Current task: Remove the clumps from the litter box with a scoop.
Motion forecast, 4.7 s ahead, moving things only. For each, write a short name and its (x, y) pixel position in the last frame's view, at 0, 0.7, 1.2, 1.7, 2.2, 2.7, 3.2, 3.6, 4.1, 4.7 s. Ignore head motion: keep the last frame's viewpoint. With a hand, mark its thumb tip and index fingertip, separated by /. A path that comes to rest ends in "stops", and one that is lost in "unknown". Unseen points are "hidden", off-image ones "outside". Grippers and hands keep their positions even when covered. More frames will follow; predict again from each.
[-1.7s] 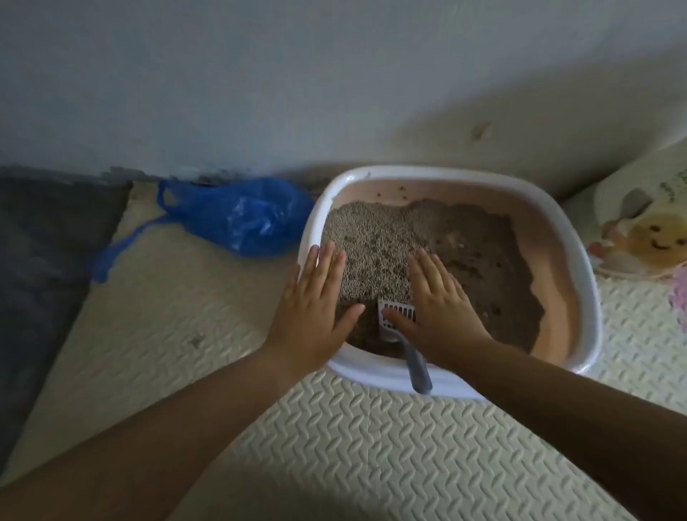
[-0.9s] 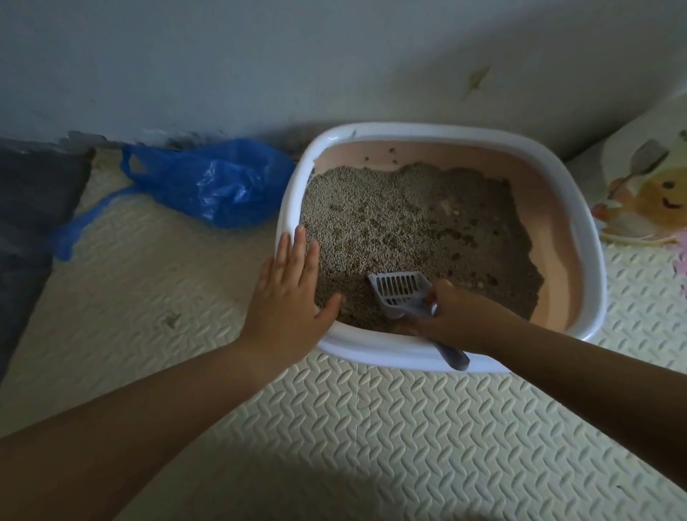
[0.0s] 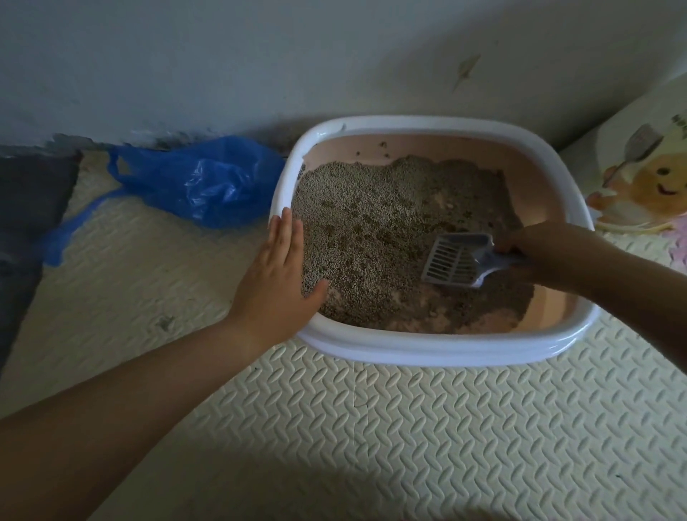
gray slotted litter scoop: (476, 260) (382, 225) (404, 223) (420, 216) (425, 224) (444, 239) (364, 197) (366, 201) (428, 217) (433, 207)
left hand: (327, 277)/(294, 216) (327, 280)/(285, 219) (325, 279)/(288, 218) (323, 279)/(287, 219) (322, 278)/(288, 219) (316, 232)/(279, 184) (311, 233)/(281, 185) (310, 236)/(282, 185) stops
right hand: (503, 269)/(495, 257) (404, 232)/(401, 225) (435, 247)/(428, 223) (452, 247)/(443, 219) (461, 247)/(449, 223) (475, 246)/(462, 239) (389, 202)/(384, 200) (391, 215)/(387, 200) (459, 240)/(451, 216) (464, 233)/(455, 210)

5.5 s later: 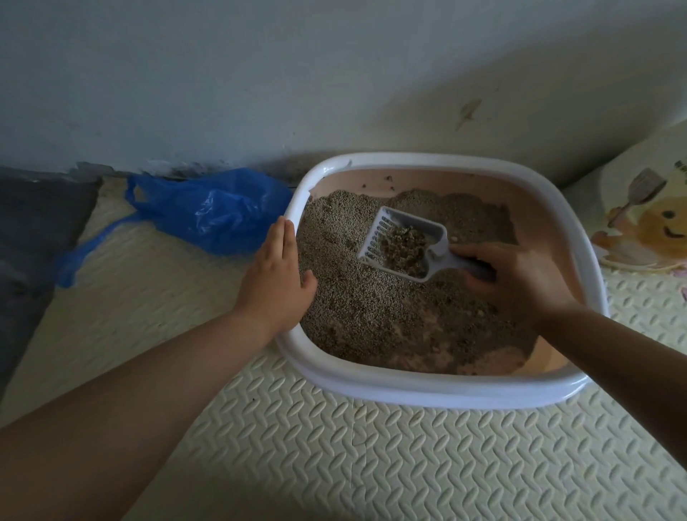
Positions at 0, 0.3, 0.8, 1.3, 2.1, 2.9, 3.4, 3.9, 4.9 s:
gray slotted litter scoop: (429, 254) (434, 266) (387, 251) (360, 237) (444, 244) (423, 251) (422, 256) (423, 257) (409, 242)
left hand: (312, 269)/(287, 219) (311, 269)/(287, 219) (309, 265)/(286, 216) (309, 266)/(288, 216) (312, 269)/(288, 219) (310, 268)/(286, 219) (311, 268)/(287, 218) (312, 269)/(288, 218) (310, 250)/(287, 210)
right hand: (463, 273)/(452, 248) (466, 271)/(455, 266) (413, 249)/(405, 248) (381, 249)/(377, 233) (477, 270)/(467, 242) (457, 279)/(446, 251) (453, 284)/(444, 257) (456, 285)/(447, 257) (441, 266)/(432, 239)

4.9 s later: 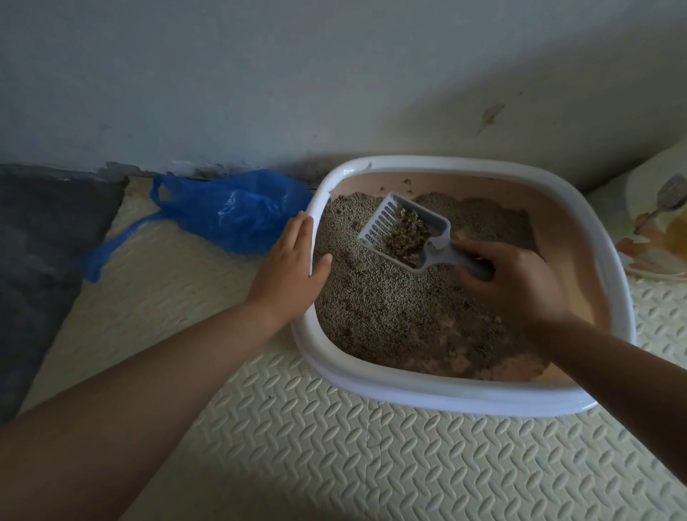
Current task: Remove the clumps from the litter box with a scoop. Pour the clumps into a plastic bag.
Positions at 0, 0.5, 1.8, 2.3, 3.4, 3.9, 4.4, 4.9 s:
gray slotted litter scoop: (429, 245) (416, 238) (380, 260) (378, 258) (386, 268) (392, 264) (381, 261) (346, 272)
blue plastic bag: (234, 212) (234, 212) (201, 262) (204, 284) (195, 292) (216, 292) (169, 287) (148, 330)
left hand: (329, 251)/(308, 211) (281, 232)/(267, 184) (196, 295)/(209, 299) (241, 248)/(214, 224) (188, 301)/(202, 293) (238, 241)/(232, 216) (168, 195)/(163, 204) (154, 237)/(160, 233)
right hand: (461, 270)/(452, 243) (445, 263)/(438, 234) (413, 282)/(401, 255) (412, 282)/(399, 253) (419, 291)/(407, 261) (425, 288)/(413, 256) (416, 286)/(402, 255) (389, 300)/(369, 265)

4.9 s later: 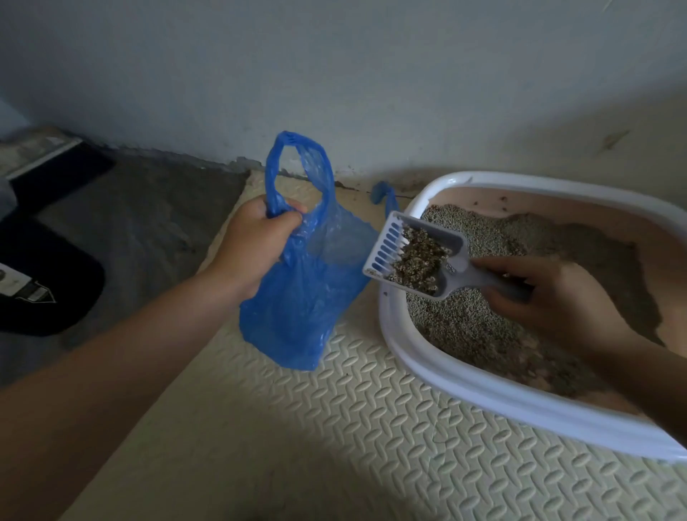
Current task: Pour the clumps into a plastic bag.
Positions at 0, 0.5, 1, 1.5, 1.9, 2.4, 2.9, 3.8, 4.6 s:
gray slotted litter scoop: (449, 269) (427, 267) (389, 261) (360, 266) (372, 300) (363, 297) (328, 302) (343, 322) (337, 319)
blue plastic bag: (304, 281) (327, 288) (318, 307) (318, 312) (314, 340) (309, 346) (309, 347) (305, 375) (292, 373)
left hand: (299, 216)/(308, 213) (306, 243)/(310, 237) (291, 286)/(290, 287) (283, 321)/(281, 300) (276, 345)/(271, 322) (276, 365)/(266, 347) (259, 354)/(267, 314) (226, 301)/(249, 320) (265, 290)/(264, 281)
right hand: (487, 300)/(473, 266) (469, 293)/(451, 261) (427, 273)/(407, 255) (391, 267)/(374, 252) (402, 293)/(388, 288) (394, 292)/(376, 283) (355, 291)/(338, 282) (367, 314)/(353, 301) (367, 311)/(354, 300)

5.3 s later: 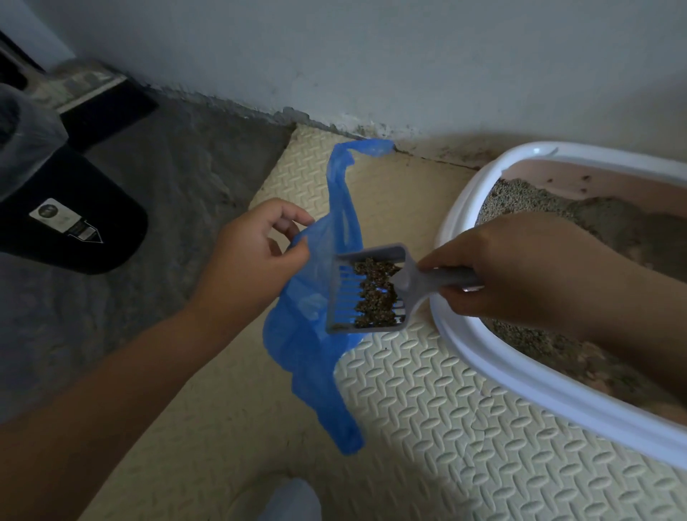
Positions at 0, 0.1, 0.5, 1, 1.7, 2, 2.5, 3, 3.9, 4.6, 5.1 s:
gray slotted litter scoop: (400, 285) (417, 283) (403, 295) (431, 289) (343, 298) (335, 295) (340, 292) (385, 275) (389, 283) (597, 270) (686, 311)
blue plastic bag: (311, 312) (321, 313) (340, 350) (349, 335) (317, 347) (316, 352) (325, 354) (351, 350) (364, 340) (424, 332) (436, 348)
left hand: (304, 239)/(314, 224) (303, 242)/(314, 226) (327, 258)/(339, 242) (317, 266)/(326, 252) (281, 287)/(284, 287) (276, 289)/(279, 289) (293, 283)/(299, 280) (321, 272)/(326, 272) (335, 275)/(339, 269) (436, 258)/(435, 263) (485, 286)/(479, 288)
right hand: (446, 282)/(420, 271) (460, 279)/(431, 269) (445, 292)/(408, 274) (470, 282)/(442, 278) (376, 283)/(349, 276) (356, 293)/(345, 260) (349, 289)/(347, 255) (416, 268)/(411, 234) (427, 266)/(417, 231) outside outside

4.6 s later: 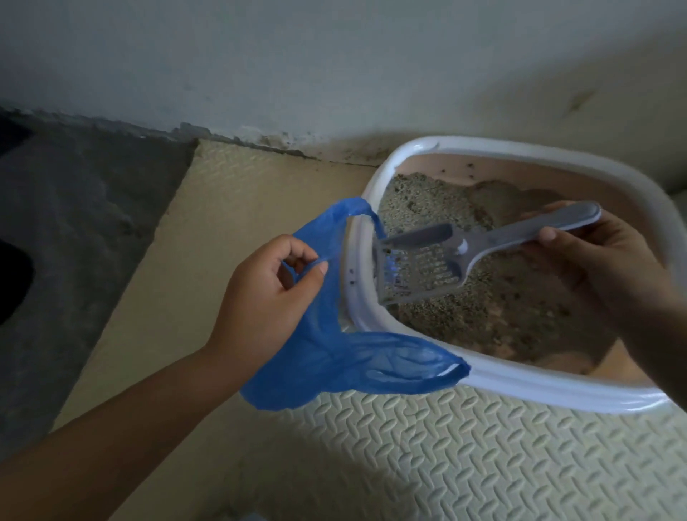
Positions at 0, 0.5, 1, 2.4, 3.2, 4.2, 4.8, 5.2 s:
gray slotted litter scoop: (465, 250) (547, 272) (579, 268) (547, 259) (470, 215) (537, 251) (507, 274) (477, 267)
blue plastic bag: (320, 338) (345, 349) (352, 337) (355, 337) (358, 332) (344, 329) (333, 325) (334, 332)
left hand: (323, 263)/(320, 268) (384, 280)/(378, 283) (394, 277)/(390, 278) (390, 276)/(389, 277) (388, 279)/(387, 276) (378, 271)/(374, 272) (371, 262)/(355, 204) (377, 265)/(341, 196)
right hand: (551, 236)/(547, 211) (600, 276)/(623, 261) (635, 282)/(653, 266) (583, 274)/(577, 274) (479, 244)/(488, 247) (580, 288)/(575, 272) (546, 285)/(536, 275) (516, 277)/(518, 282)

